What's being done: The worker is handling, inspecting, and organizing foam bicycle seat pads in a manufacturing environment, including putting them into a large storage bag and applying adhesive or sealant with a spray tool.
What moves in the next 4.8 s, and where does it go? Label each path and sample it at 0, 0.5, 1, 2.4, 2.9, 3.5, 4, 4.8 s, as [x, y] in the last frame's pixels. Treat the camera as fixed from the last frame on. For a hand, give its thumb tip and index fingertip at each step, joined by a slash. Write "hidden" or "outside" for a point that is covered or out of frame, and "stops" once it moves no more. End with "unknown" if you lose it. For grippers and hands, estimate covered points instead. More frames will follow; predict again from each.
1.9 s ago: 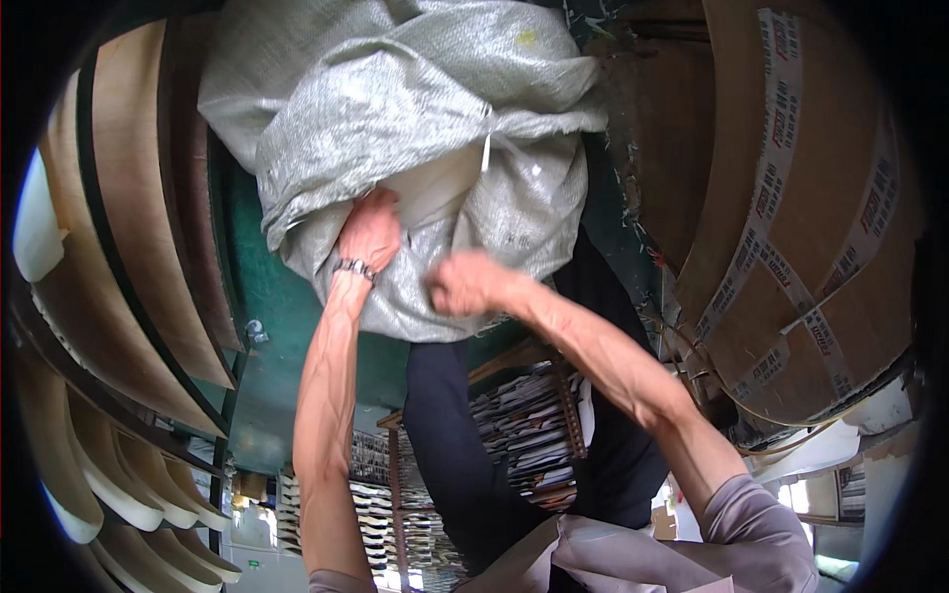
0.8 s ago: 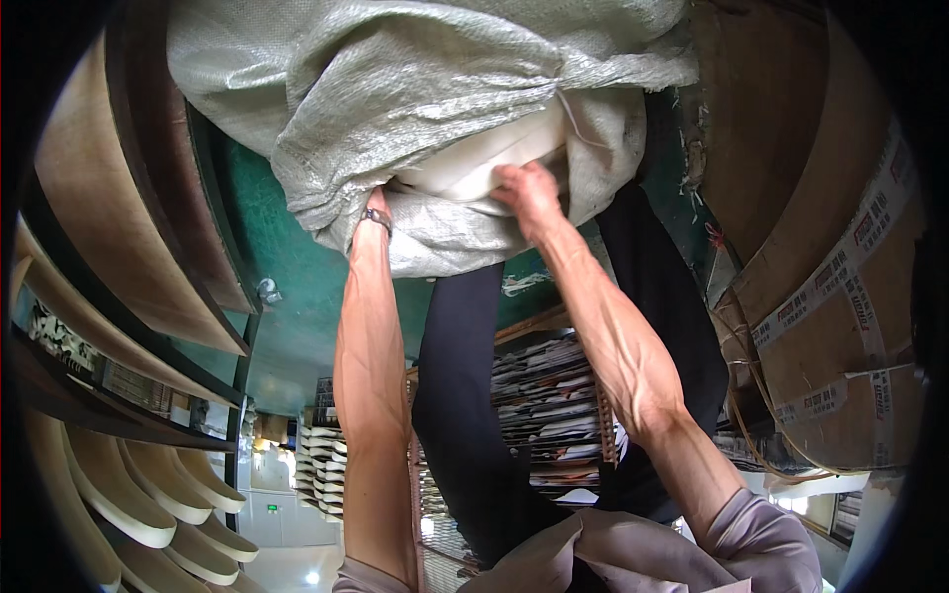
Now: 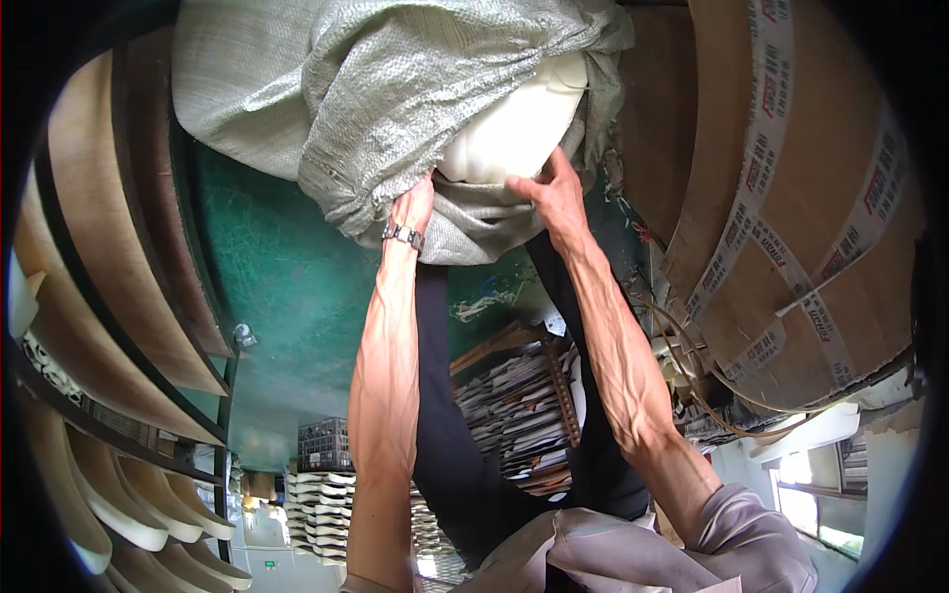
grey woven sack: [393, 96] [412, 103] [694, 272] stops
stack of white foam pads: [516, 126] [491, 123] [492, 117] hidden hidden [843, 480] [824, 482] [810, 486]
white foam seat pad: hidden hidden hidden hidden hidden [826, 531] [818, 520] [804, 517]
left hand: [428, 156]/[424, 144] [415, 55]/[415, 57] [448, 119]/[444, 108] outside unknown
right hand: [516, 177]/[530, 145] [507, 182]/[508, 164] [525, 147]/[536, 129] unknown

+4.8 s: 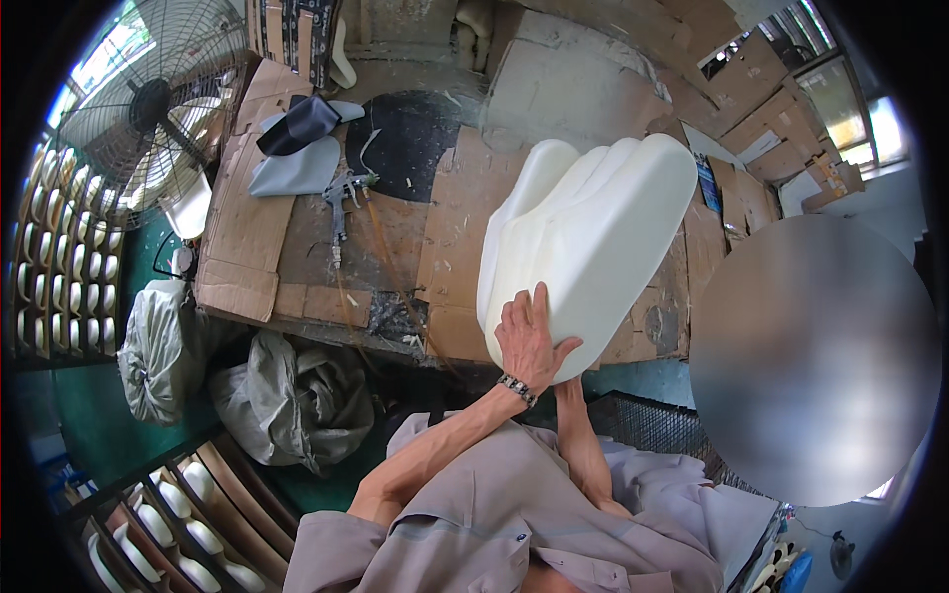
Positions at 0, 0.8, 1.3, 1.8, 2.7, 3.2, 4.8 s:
stack of white foam pads: [578, 245] [540, 238] [568, 250] [566, 246] [537, 254] [537, 254] [559, 260]
white foam seat pad: [611, 255] [543, 239] [565, 256] [576, 245] [556, 255] [556, 255] [582, 274]
metal spray gun: [341, 205] [341, 205] [341, 205] [341, 205] [344, 208] [403, 293] [655, 578]
left hand: [574, 345]/[537, 286] [507, 323]/[472, 275] [523, 324]/[487, 266] [522, 335]/[490, 275] [348, 234]/[368, 242] [477, 398]/[473, 389] [533, 319]/[499, 258]
right hand: [558, 321]/[541, 313] [535, 310]/[516, 306] [557, 286]/[537, 292] [560, 300]/[549, 295] [528, 416]/[527, 414] [431, 382]/[457, 332] [610, 560]/[654, 536]

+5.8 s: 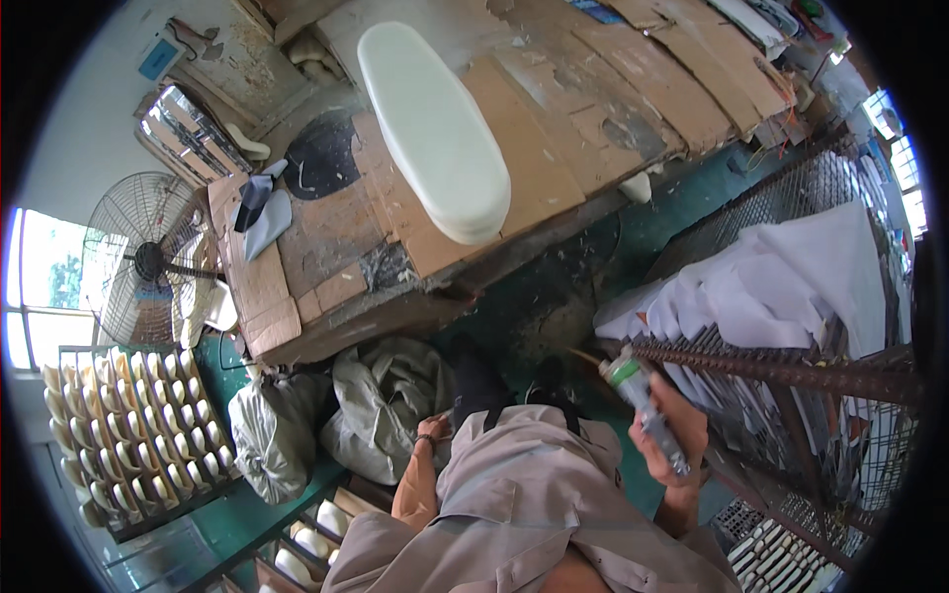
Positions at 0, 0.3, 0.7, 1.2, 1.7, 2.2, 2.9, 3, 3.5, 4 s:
white foam seat pad: [434, 130] [434, 130] [434, 130] [432, 123] [379, 115] [230, 187] [249, 200] [237, 205] stops
metal spray gun: [644, 403] [686, 406] [693, 397] [655, 325] [503, 285] [338, 258] [355, 198] [355, 187] [478, 171] [669, 293]
left hand: [446, 414]/[444, 416] [454, 403]/[453, 401] [449, 271]/[444, 263] [455, 219]/[455, 219] [434, 209]/[427, 188] [263, 234]/[257, 225] [266, 228]/[277, 234] [264, 234]/[277, 241] [422, 392]/[426, 396] [430, 390]/[434, 389]
right hand: [638, 425]/[655, 379] [662, 429]/[676, 385] [672, 425]/[686, 382] [654, 373]/[680, 319] [619, 338]/[637, 282] [493, 312]/[496, 265] [486, 289]/[488, 241] [491, 284]/[497, 234] [578, 301]/[599, 240] [650, 365]/[667, 315]

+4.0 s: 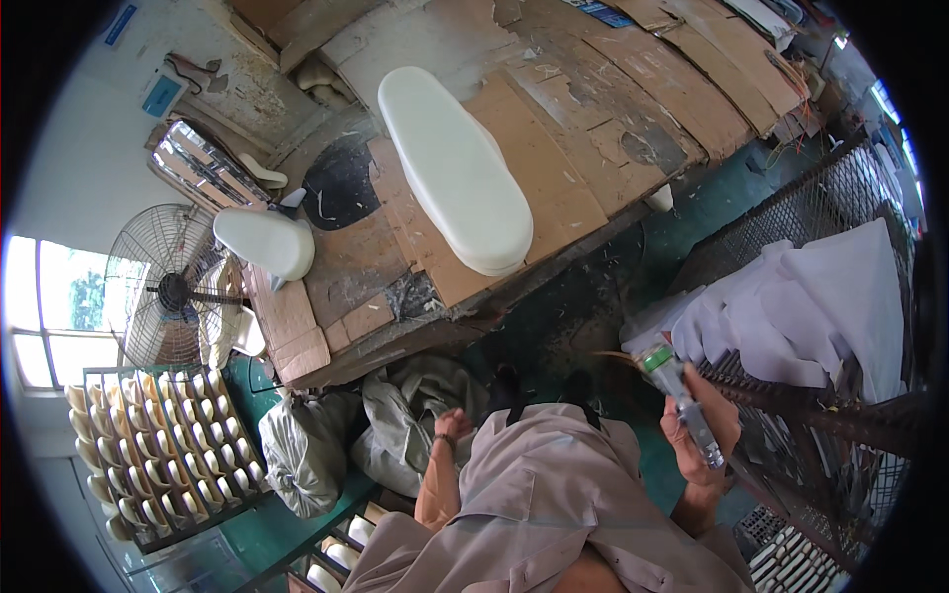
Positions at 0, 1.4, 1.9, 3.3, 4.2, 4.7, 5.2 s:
white foam seat pad: [457, 169] [457, 169] [461, 166] [337, 179] [316, 185] stops
metal spray gun: [679, 397] [700, 430] [674, 404] [586, 364] [514, 359] [555, 344] [585, 378]
left hand: [461, 411]/[465, 409] [481, 319]/[479, 310] [491, 262]/[489, 257] [385, 255]/[371, 236] [345, 238]/[344, 236] [456, 410]/[458, 411] [450, 412]/[456, 409]
right hand: [667, 418]/[686, 372] [692, 448]/[705, 408] [663, 419]/[688, 368] [583, 377]/[587, 334] [525, 376]/[515, 341] [545, 361]/[559, 316] [582, 395]/[602, 339]

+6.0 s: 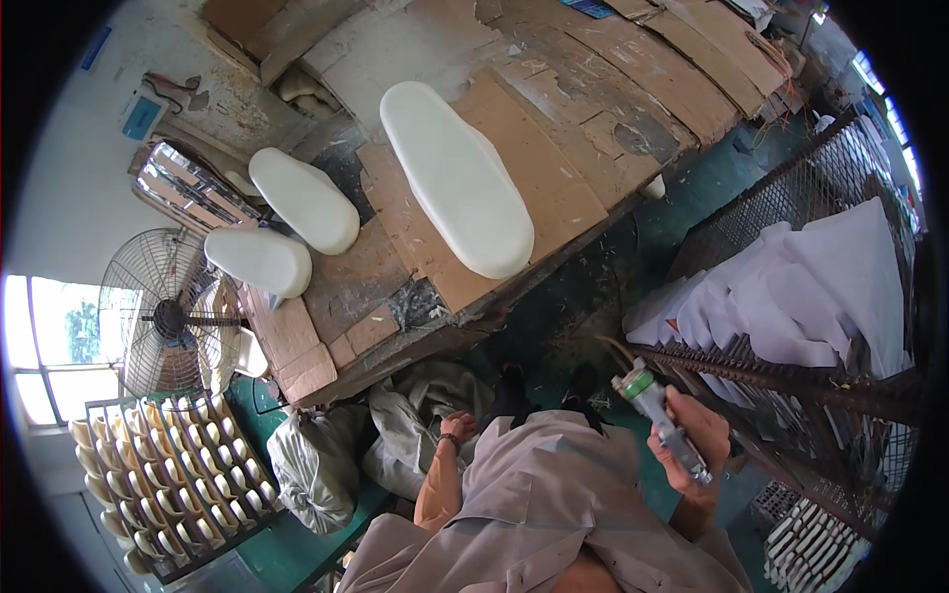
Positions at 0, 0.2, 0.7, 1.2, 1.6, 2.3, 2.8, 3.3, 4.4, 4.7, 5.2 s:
white foam seat pad: [457, 178] [457, 178] [457, 178] [457, 178] [457, 178] [450, 180] [414, 165] [285, 183] [285, 200] stops
metal spray gun: [660, 418] [671, 422] [699, 424] [697, 441] [704, 445] [696, 410] [595, 381] [446, 358] [391, 249] [395, 258] [395, 258]
left hand: [463, 416]/[466, 409] [469, 408]/[470, 402] [479, 407]/[478, 401] [480, 410]/[480, 404] [485, 405]/[484, 400] [496, 271]/[489, 259] [447, 247]/[424, 225] [310, 241]/[302, 230] [530, 517]/[527, 515] [494, 484]/[493, 483] [380, 505]/[381, 502]
right hand: [656, 433]/[675, 387] [666, 436]/[681, 394] [682, 447]/[694, 408] [692, 452]/[700, 416] [700, 461]/[708, 421] [691, 421]/[707, 379] [616, 386]/[618, 342] [494, 372]/[485, 331] [422, 259]/[406, 240] [411, 345]/[399, 328] [367, 411]/[367, 401]

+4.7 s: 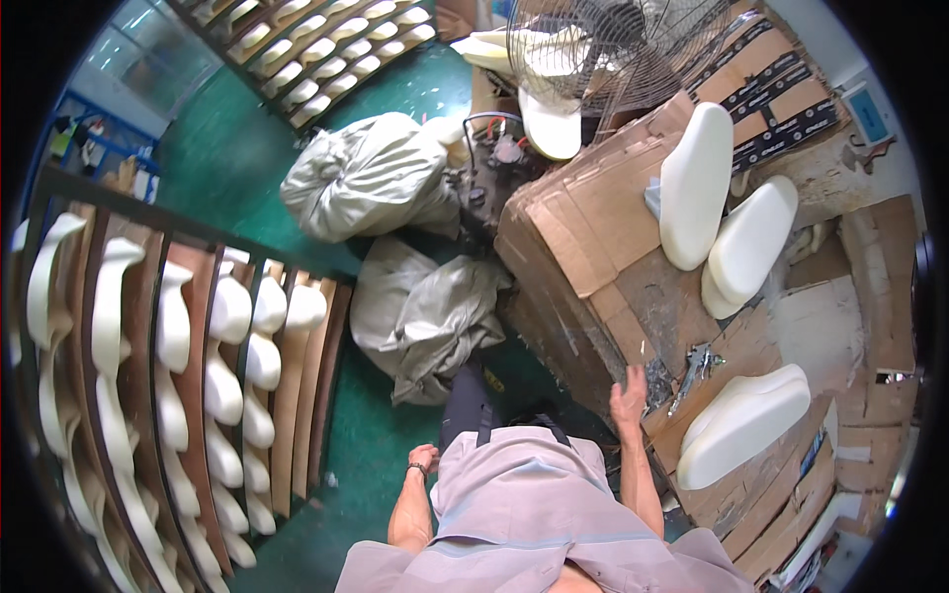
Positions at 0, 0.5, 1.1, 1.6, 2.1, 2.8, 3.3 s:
left hand: [435, 448]/[432, 441] [374, 321]/[373, 316] [382, 388]/[383, 391] [409, 253]/[415, 236] [407, 246]/[409, 235] [454, 100]/[465, 87] [473, 97]/[485, 88]
right hand: [616, 385]/[628, 366] [534, 331]/[537, 319] [465, 119]/[466, 113] [489, 106]/[490, 98] [498, 110]/[502, 106] [469, 113]/[477, 103] [489, 101]/[493, 98]

